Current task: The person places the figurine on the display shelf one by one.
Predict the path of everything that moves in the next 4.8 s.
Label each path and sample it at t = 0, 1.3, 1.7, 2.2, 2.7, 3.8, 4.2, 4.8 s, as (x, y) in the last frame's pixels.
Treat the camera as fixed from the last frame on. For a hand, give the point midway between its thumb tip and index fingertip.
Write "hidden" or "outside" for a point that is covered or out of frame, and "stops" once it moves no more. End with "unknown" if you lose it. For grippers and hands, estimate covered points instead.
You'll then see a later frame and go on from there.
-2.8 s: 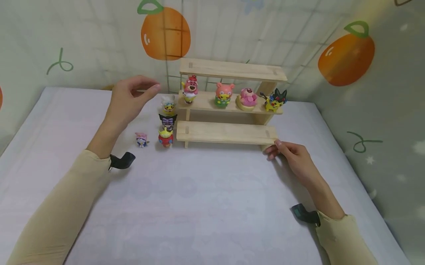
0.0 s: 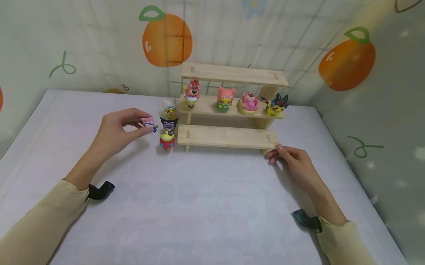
small pink-hooded figurine: (149, 124) (205, 134) (212, 134) (234, 136) (252, 136) (275, 138) stops
left hand: (168, 125) (221, 136) (225, 136) (245, 138) (262, 138) (283, 139) (281, 139) (270, 142)

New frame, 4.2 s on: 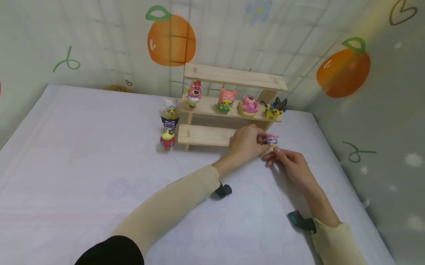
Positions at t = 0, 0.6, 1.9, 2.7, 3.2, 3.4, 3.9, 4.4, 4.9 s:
green alien figurine in red outfit: (167, 139) (167, 139) (167, 139) (168, 138) (168, 127) (173, 127) (179, 130) (193, 132) (214, 133)
left hand: (279, 141) (268, 145) (175, 126) (185, 141) (186, 131) (191, 130) (196, 133) (209, 135) (228, 136)

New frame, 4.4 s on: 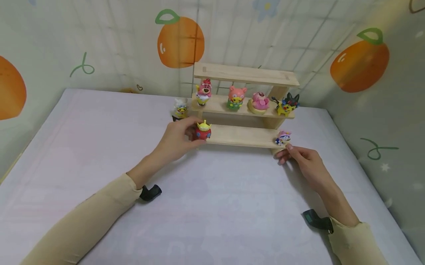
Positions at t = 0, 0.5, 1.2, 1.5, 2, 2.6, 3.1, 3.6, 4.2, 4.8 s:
green alien figurine in red outfit: (203, 130) (224, 131) (255, 132) (258, 131) (261, 131) stops
left hand: (219, 133) (238, 133) (268, 136) (271, 134) (272, 133) (272, 135) (253, 136) (233, 135) (208, 112) (183, 103)

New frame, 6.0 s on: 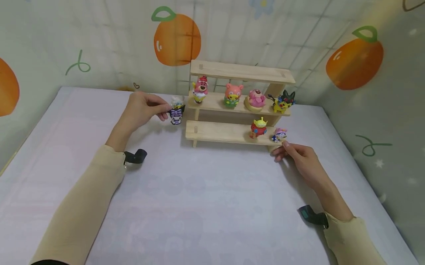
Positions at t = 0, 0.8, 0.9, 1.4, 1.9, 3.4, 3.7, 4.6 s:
black and purple Kuromi figurine: (176, 115) (189, 122) (192, 124) (194, 123) (206, 124) (231, 127) stops
left hand: (186, 109) (197, 115) (200, 116) (204, 116) (215, 119) (221, 115) (199, 105) (182, 98)

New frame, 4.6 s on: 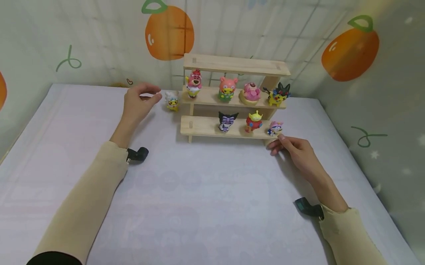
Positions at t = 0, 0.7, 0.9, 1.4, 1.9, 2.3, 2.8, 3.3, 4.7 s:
white-hooded Pikachu figurine: (172, 102) (172, 99) (171, 100) (170, 100) (161, 95) (166, 102) (181, 117) (186, 119) (191, 119)
left hand: (176, 94) (189, 102) (190, 102) (188, 101) (181, 96) (185, 104) (198, 118) (201, 122) (202, 119)

